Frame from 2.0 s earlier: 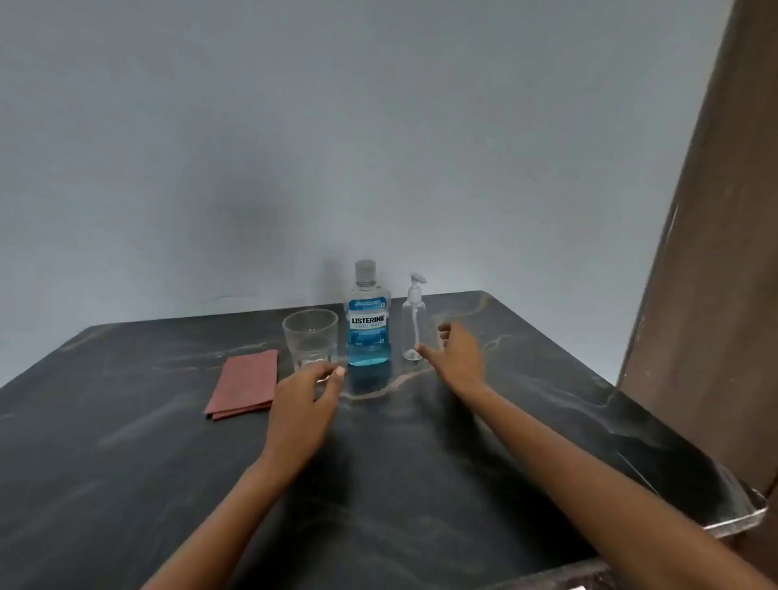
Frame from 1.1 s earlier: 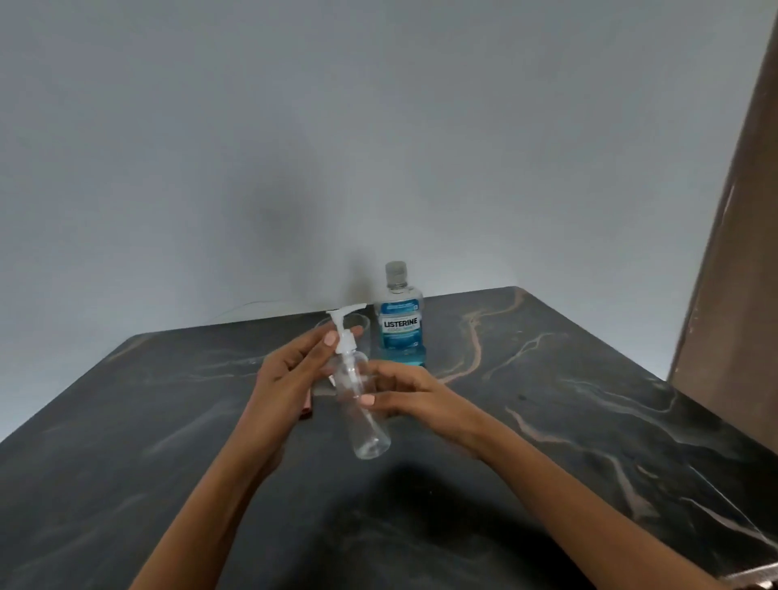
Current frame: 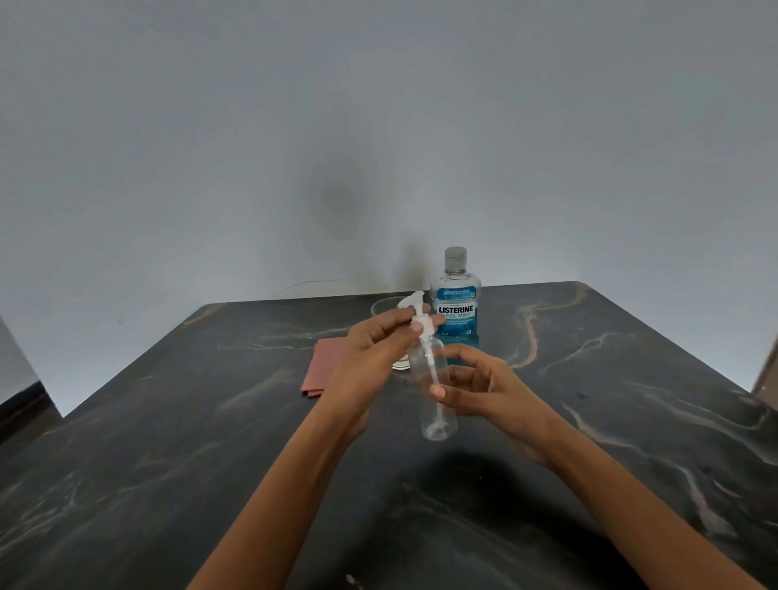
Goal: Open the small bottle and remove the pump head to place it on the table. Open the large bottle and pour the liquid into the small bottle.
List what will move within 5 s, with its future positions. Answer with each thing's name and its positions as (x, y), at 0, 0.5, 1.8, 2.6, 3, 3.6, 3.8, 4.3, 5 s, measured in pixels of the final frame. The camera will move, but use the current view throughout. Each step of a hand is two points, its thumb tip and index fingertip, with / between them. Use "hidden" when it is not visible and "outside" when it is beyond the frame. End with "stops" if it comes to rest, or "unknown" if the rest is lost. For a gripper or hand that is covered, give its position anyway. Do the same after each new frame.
small clear plastic bottle: (433, 389) (432, 385) (440, 385) (396, 414) (394, 414) (395, 408) stops
white pump head with tube: (423, 324) (426, 321) (346, 270) (346, 415) stops
Listerine mouthwash bottle: (457, 308) (457, 308) (457, 308) (457, 308) (457, 308) (457, 308) (457, 308) (465, 296) (509, 368)
translucent mouthwash cap: (455, 258) (455, 258) (455, 258) (455, 258) (455, 258) (455, 258) (455, 258) (457, 259) (504, 296)
left hand: (421, 328)/(428, 310) (425, 328)/(425, 310) (351, 260)/(338, 261) (363, 410)/(343, 412) (358, 390)/(340, 387) (446, 298)/(450, 292) (475, 296)/(478, 286) (461, 305)/(468, 290) (506, 304)/(504, 255)
right hand: (429, 390)/(423, 354) (430, 389)/(427, 352) (434, 396)/(435, 361) (387, 441)/(393, 388) (388, 448)/(388, 391) (484, 344)/(494, 326) (456, 324)/(499, 302) (438, 301)/(471, 300) (467, 388)/(522, 340)

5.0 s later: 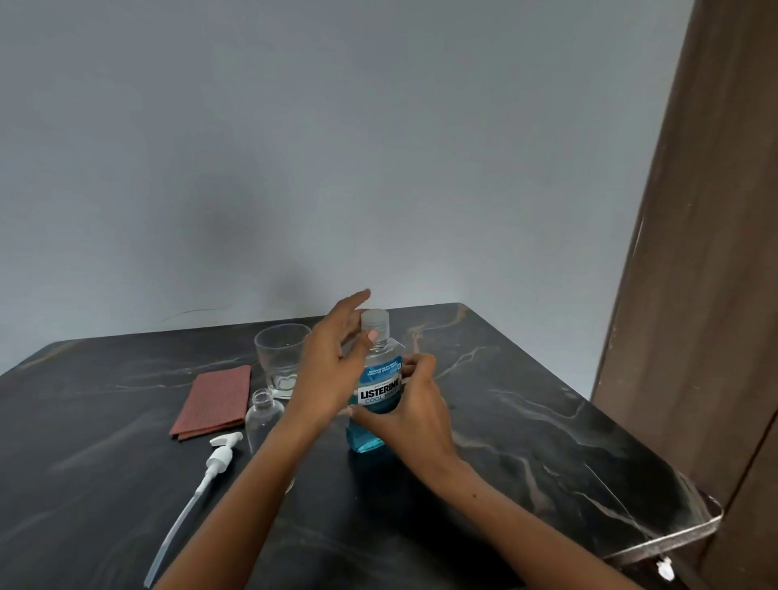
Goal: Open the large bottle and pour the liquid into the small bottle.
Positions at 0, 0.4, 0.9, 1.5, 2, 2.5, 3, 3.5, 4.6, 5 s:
Listerine mouthwash bottle: (377, 389) (369, 398) (366, 398) (371, 388) (371, 388) (343, 430) (286, 438) (282, 432) (298, 411) (302, 404)
translucent mouthwash cap: (376, 322) (366, 328) (363, 298) (420, 367) (424, 465) stops
left hand: (376, 330)/(372, 285) (383, 325)/(378, 295) (376, 301)/(361, 277) (409, 360)/(401, 349) (386, 402)/(385, 391) (309, 482)/(243, 388) (297, 474)/(263, 398) stops
right hand: (346, 412)/(395, 361) (337, 418)/(390, 369) (333, 418)/(389, 372) (416, 380)/(423, 353) (395, 461)/(418, 416) (367, 397)/(382, 349) (342, 391)/(341, 333) (341, 385)/(306, 342) (347, 374)/(302, 352) (345, 370)/(300, 349)

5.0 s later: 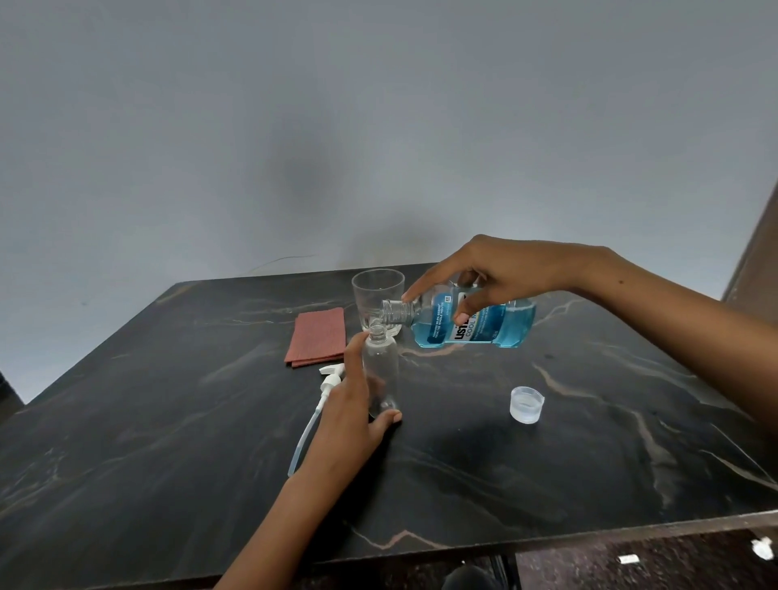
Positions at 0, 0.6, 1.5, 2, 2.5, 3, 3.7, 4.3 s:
Listerine mouthwash bottle: (466, 317) (470, 312) (467, 307) (464, 304) (463, 304) (466, 302) (465, 298) (463, 296)

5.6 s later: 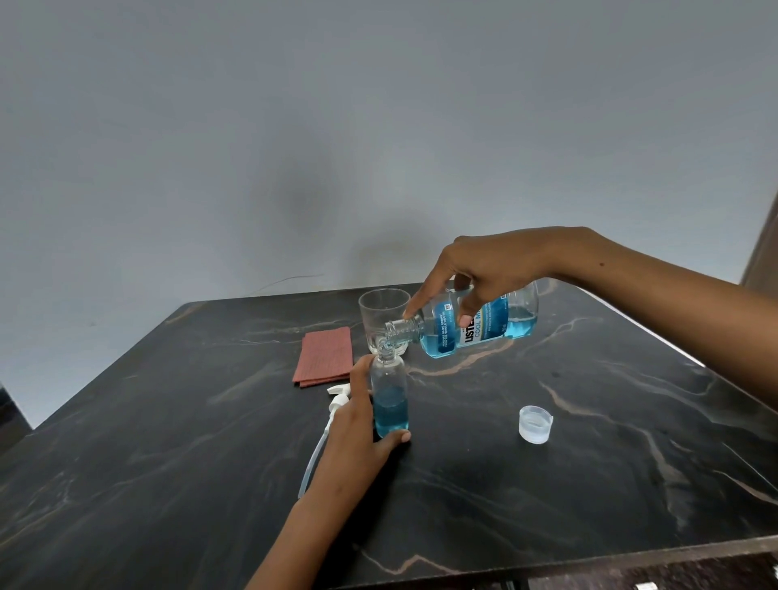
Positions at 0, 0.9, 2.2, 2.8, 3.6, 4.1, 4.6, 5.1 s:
Listerine mouthwash bottle: (469, 320) (469, 320) (467, 316) (466, 313) (467, 310) (467, 310) (466, 314) (471, 336)
left hand: (413, 429)/(380, 353) (412, 404)/(381, 350) stops
right hand: (455, 317)/(404, 306) (453, 316)/(402, 304) (450, 313)/(399, 303) (448, 312)/(398, 301) (452, 312)/(397, 307) (452, 312)/(397, 307) (453, 311)/(400, 305) (463, 331)/(412, 315)

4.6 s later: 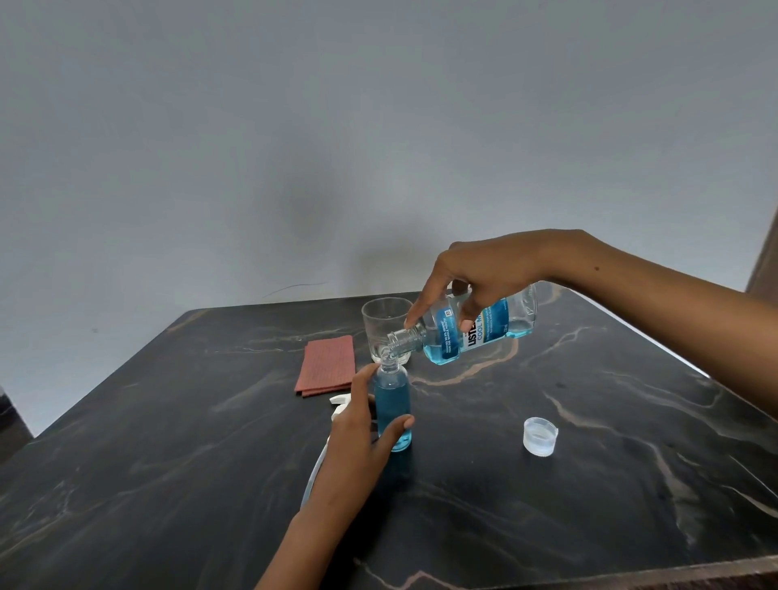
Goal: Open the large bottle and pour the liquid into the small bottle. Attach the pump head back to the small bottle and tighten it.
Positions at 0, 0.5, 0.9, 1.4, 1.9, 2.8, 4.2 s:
white pump head with tube: (337, 411) (337, 411) (337, 411) (337, 411) (337, 411) (340, 419) (390, 244)
Listerine mouthwash bottle: (470, 325) (475, 347) (483, 346) (468, 376) stops
left hand: (412, 415)/(381, 360) (415, 415)/(381, 360) (416, 415)/(382, 358) (416, 414)/(380, 360) (419, 420)/(383, 361) (343, 402)/(318, 400) (395, 360)/(351, 317)
right hand: (457, 322)/(404, 315) (467, 341)/(416, 325) (487, 336)/(479, 288) (477, 372)/(484, 332) (486, 383)/(492, 330) (422, 444)/(423, 422) (375, 237)/(392, 242)

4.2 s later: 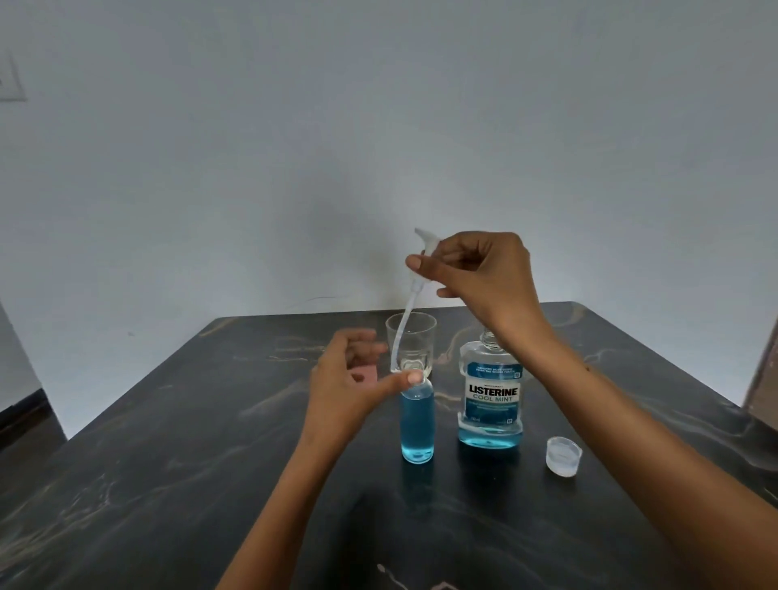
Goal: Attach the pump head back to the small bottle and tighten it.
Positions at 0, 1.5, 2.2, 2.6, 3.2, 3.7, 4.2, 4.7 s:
small clear plastic bottle: (417, 417) (402, 426) (390, 426) stops
white pump head with tube: (423, 262) (399, 374) (388, 374) stops
left hand: (424, 371)/(380, 329) (421, 427)/(404, 394) (408, 424)/(389, 397) (407, 422)/(388, 391) stops
right hand: (409, 255)/(424, 260) (392, 390)/(406, 324) (383, 382)/(396, 327) (390, 380)/(387, 327) (379, 382)/(389, 329) (373, 393)/(404, 329) (381, 383)/(405, 323) (374, 388)/(395, 335)

